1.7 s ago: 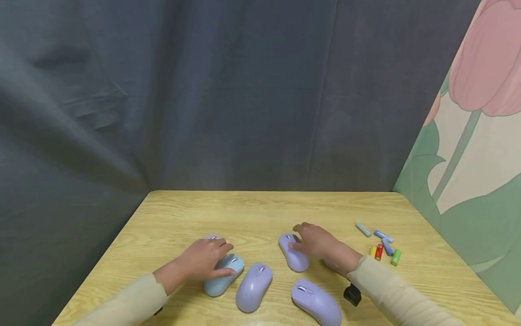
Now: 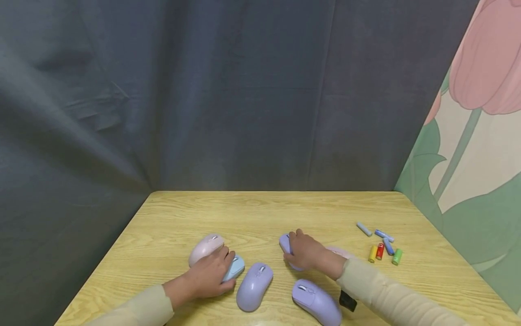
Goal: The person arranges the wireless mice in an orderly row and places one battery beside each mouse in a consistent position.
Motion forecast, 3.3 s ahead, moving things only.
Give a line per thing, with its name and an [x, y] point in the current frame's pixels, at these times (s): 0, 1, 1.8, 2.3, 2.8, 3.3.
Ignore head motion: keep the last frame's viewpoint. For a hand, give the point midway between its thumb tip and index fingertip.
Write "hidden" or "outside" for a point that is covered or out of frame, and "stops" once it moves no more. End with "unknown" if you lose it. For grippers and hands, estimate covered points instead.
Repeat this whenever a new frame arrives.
light blue wireless mouse: [228, 272] [230, 258] [233, 219] [233, 209] [232, 200] [232, 199]
left hand: [240, 266] [239, 251] [239, 217] [239, 209] [239, 200] [239, 199]

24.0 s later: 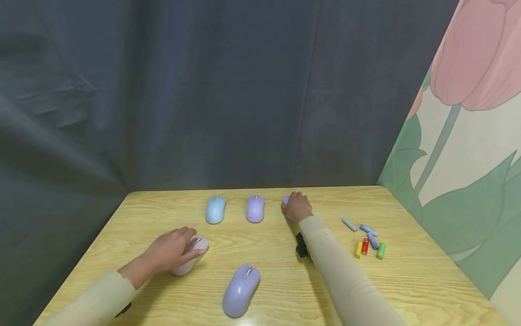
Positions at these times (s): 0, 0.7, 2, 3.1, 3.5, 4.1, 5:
pale pink wireless mouse: [190, 256] [192, 254] [201, 249] [210, 243] stops
left hand: [205, 244] [204, 250] [210, 243] [217, 239] stops

